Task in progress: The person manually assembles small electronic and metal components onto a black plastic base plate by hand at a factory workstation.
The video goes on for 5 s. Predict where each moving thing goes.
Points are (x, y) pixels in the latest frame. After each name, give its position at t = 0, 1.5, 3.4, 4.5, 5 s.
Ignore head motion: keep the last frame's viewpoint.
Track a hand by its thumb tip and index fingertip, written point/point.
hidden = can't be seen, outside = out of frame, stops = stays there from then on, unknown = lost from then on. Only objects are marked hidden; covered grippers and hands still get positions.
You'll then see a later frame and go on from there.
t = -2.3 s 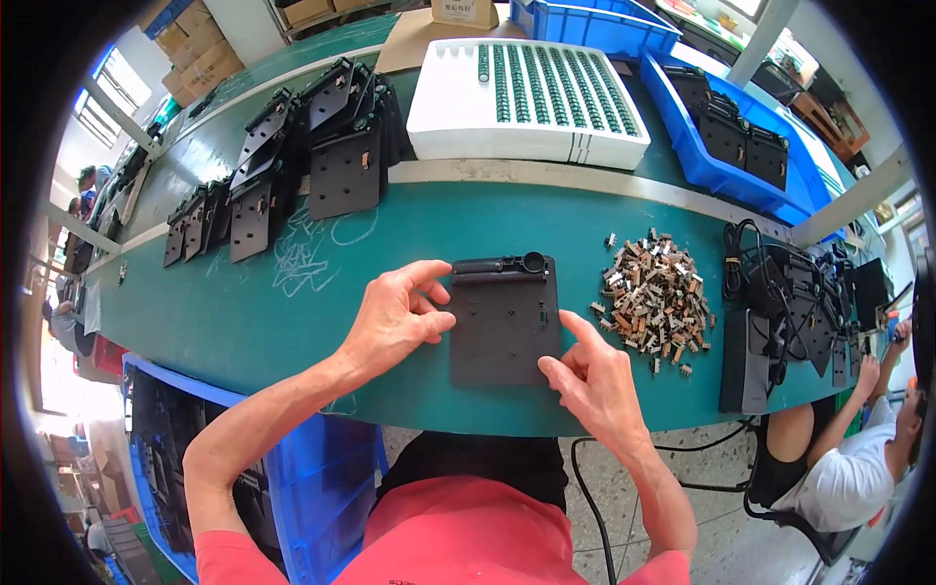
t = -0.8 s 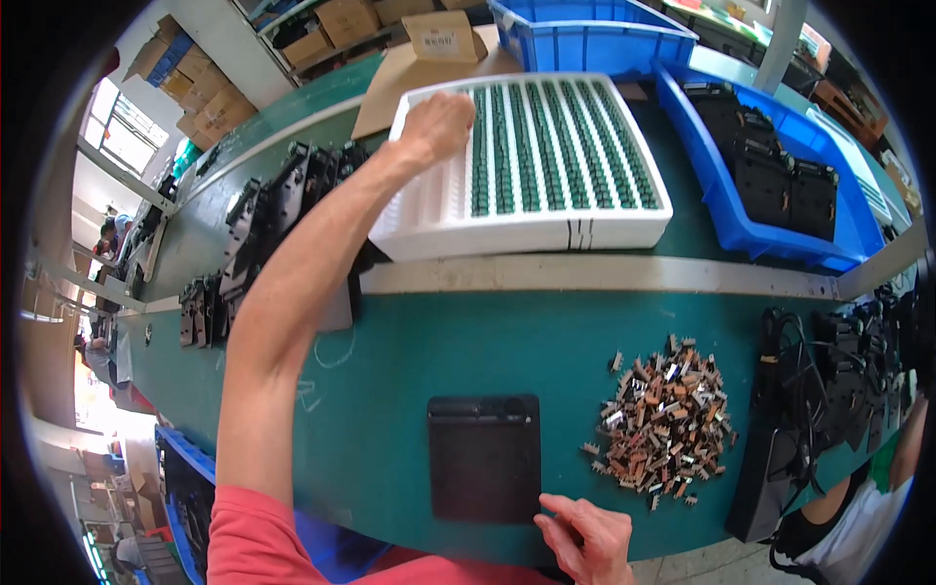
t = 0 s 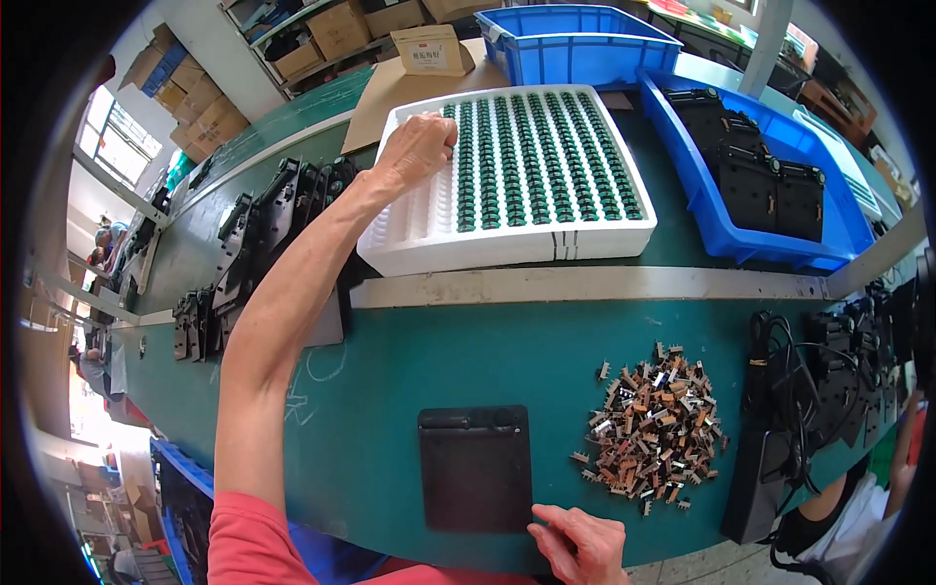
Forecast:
small round green circuit component: hidden (527, 564) (504, 417) stops
left hand: (437, 145)/(441, 144) (519, 536)/(557, 523) (491, 413)/(513, 395) (393, 192)/(401, 170) (554, 404)/(583, 394)
right hand: (538, 526)/(540, 510) (541, 536)/(541, 468) (537, 515)/(532, 489) (541, 517)/(536, 490) (529, 514)/(522, 499)

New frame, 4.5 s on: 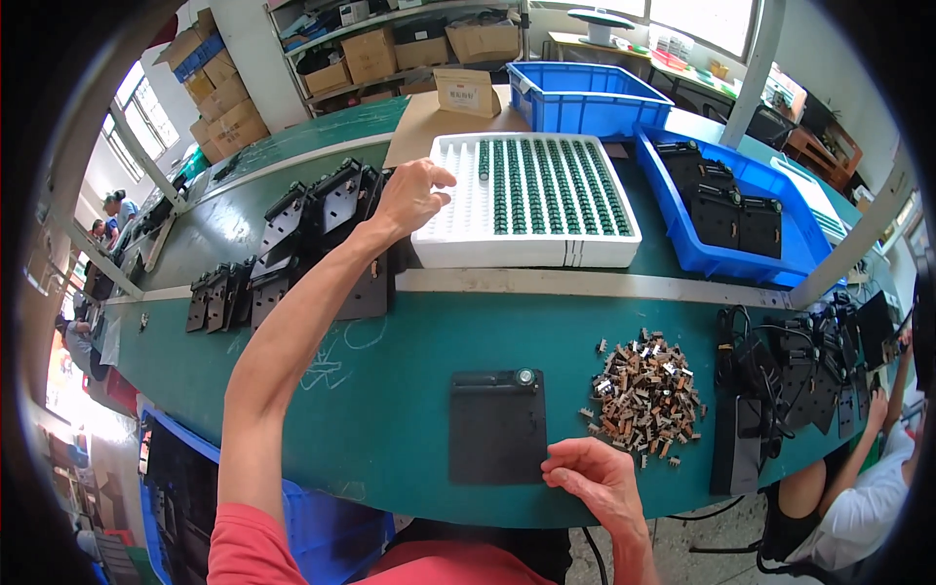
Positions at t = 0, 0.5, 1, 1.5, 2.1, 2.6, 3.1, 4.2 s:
small metal slide switch: (601, 345) (601, 345) (601, 340) (560, 451) (558, 459) (547, 452) (535, 421) (532, 419)
left hand: (445, 199)/(453, 183) (567, 373)/(591, 363) (589, 345)/(600, 334) (550, 445)/(561, 437) (543, 455)/(555, 448) (537, 456)/(547, 443) (525, 426)/(527, 417) (521, 431)/(526, 416)

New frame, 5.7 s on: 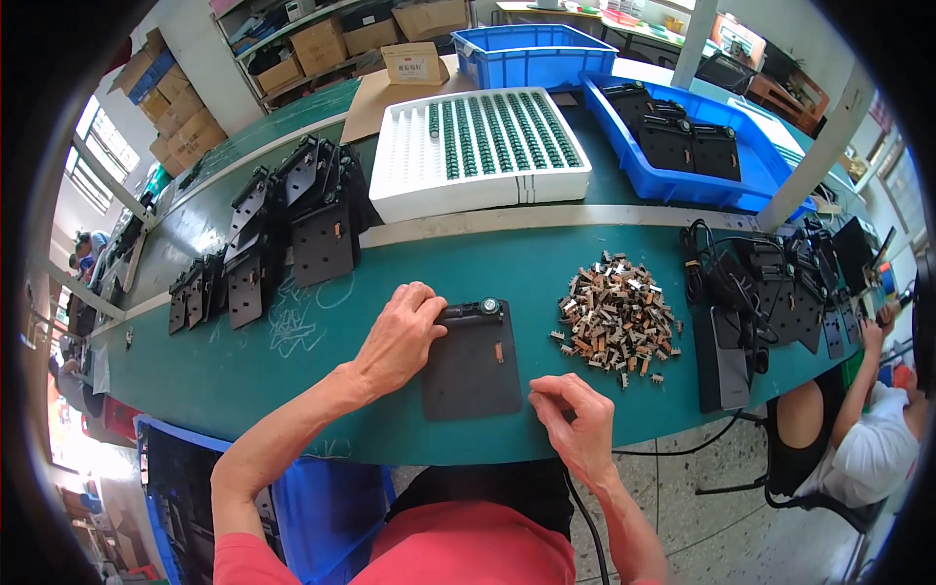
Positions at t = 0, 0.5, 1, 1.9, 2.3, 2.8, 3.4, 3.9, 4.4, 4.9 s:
black plastic base plate: (469, 361) (465, 348) (491, 317) (668, 117) (660, 131) (665, 137) (673, 143) hidden hidden hidden
small round green circuit component: (490, 306) (479, 286) (511, 231) (665, 70) (663, 90) (672, 103) (687, 122) hidden hidden hidden
small metal slide switch: (499, 352) (495, 337) (534, 300) (697, 103) (686, 122) (691, 136) (703, 151) hidden hidden hidden
left hand: (440, 331)/(442, 312) (427, 317)/(428, 296) (430, 270)/(439, 241) (623, 80)/(623, 67) (620, 101)/(626, 83) (633, 109)/(638, 93) (635, 130)/(644, 105) (238, 292)/(219, 249) (203, 577)/(188, 571) outside/(185, 577)
right hand: (535, 398)/(537, 387) (537, 394)/(538, 384) (548, 416)/(549, 405) (580, 429)/(585, 418) (579, 438)/(585, 418) (579, 441)/(582, 422) (588, 440)/(594, 420) (622, 410)/(624, 396) (636, 397)/(633, 383) (650, 389)/(648, 373)

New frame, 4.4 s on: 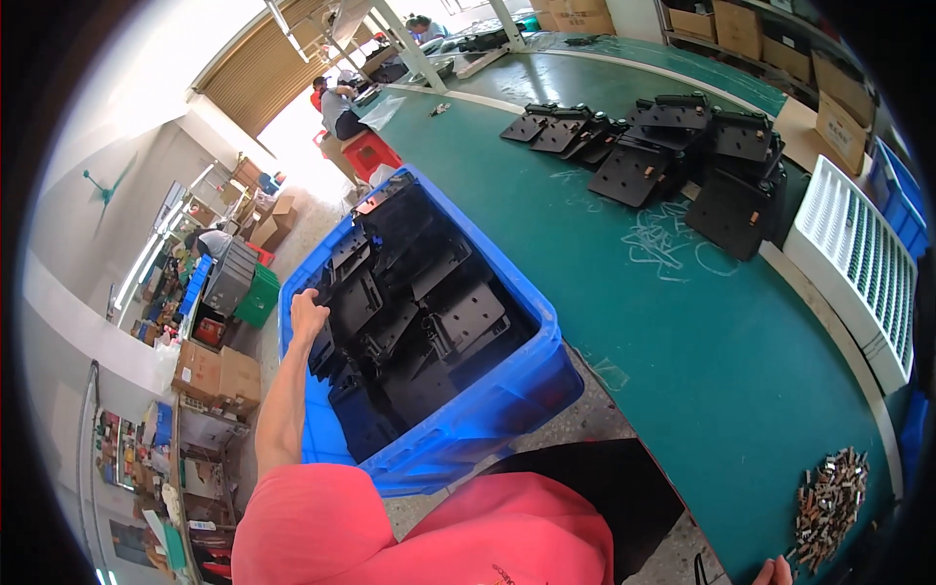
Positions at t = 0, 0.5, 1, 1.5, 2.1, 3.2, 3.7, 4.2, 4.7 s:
black plastic base plate: hidden (323, 326) (310, 317) (414, 138) (774, 454) (742, 449) (748, 455) (757, 432) (784, 396)
left hand: (322, 309)/(316, 293) (304, 306)/(303, 292) (300, 310)/(297, 299) (388, 175)/(390, 164) (738, 428)/(752, 416) (717, 400)/(734, 402) (705, 408)/(728, 415) (715, 443)/(763, 406) (743, 406)/(783, 370)
right hand: (772, 568)/(780, 558) (781, 574)/(792, 563) (776, 573)/(786, 565) (769, 549)/(781, 540) (766, 495)/(779, 467) (748, 495)/(760, 476) (745, 493)/(758, 464) (739, 532)/(751, 511) (740, 534)/(753, 517)

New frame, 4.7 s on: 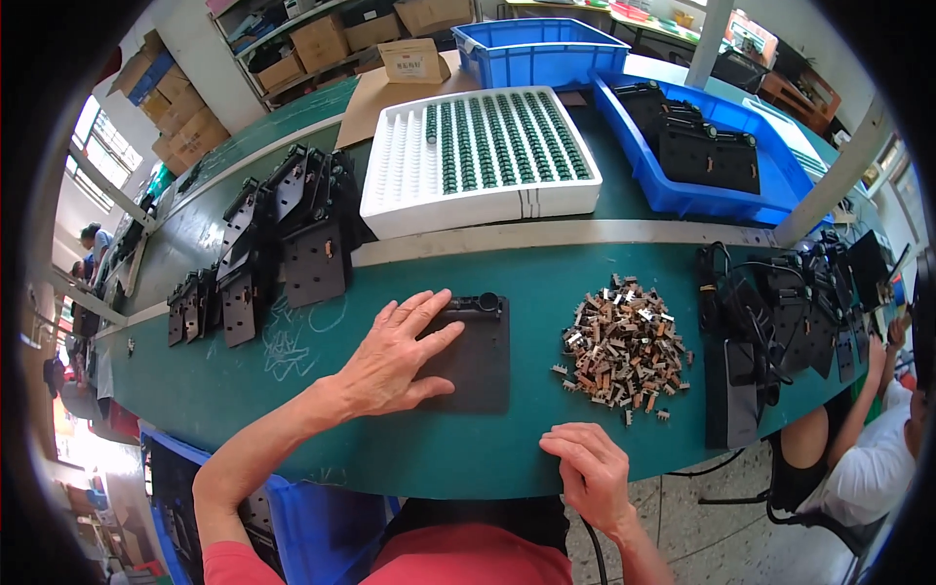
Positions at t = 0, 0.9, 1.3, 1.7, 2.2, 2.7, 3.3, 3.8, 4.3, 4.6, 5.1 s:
small round green circuit component: (431, 139) hidden hidden (427, 138) (505, 247) (524, 413) (512, 433) (506, 442) (477, 337) (480, 292) (488, 304)
left hand: (448, 387)/(453, 326) (425, 145)/(432, 140) (420, 145)/(424, 140) (418, 138)/(423, 136) (485, 252)/(488, 240) (513, 424)/(512, 411) (491, 435)/(524, 422) (488, 451)/(519, 440) (464, 348)/(480, 328) (465, 301)/(482, 285) (471, 315)/(491, 297)

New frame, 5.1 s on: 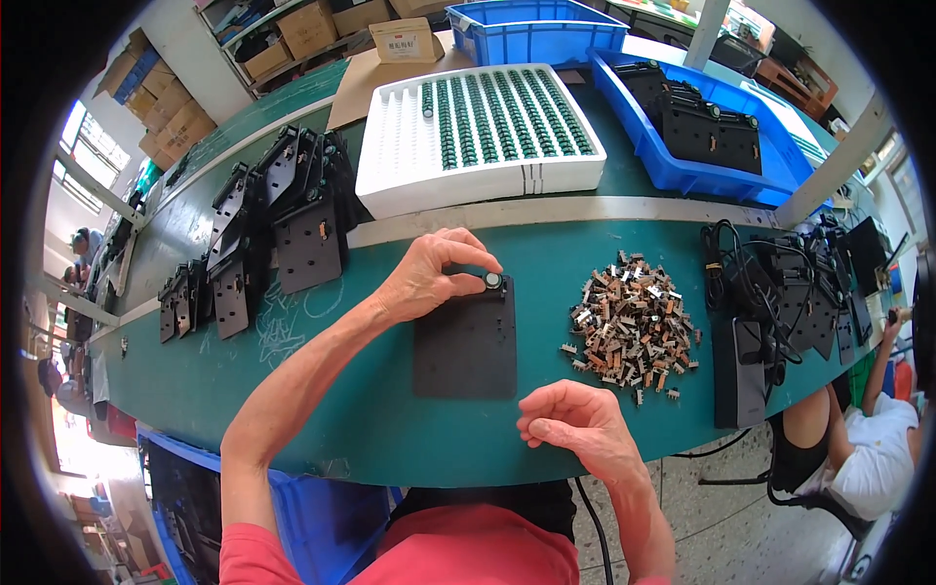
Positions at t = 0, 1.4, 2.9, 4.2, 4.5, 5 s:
black plastic base plate: (465, 336) (465, 336) (465, 336) (461, 390) stops
small round green circuit component: (493, 281) (496, 286) (491, 288) hidden (468, 322) (469, 324)
small metal slide switch: (569, 348) (569, 348) (569, 348) (569, 348) (569, 348) (535, 407)
left hand: (476, 293)/(496, 274) (476, 290)/(501, 279) (478, 296)/(494, 283) (484, 332)/(507, 307) (553, 354)/(566, 341) (525, 408)/(539, 392)

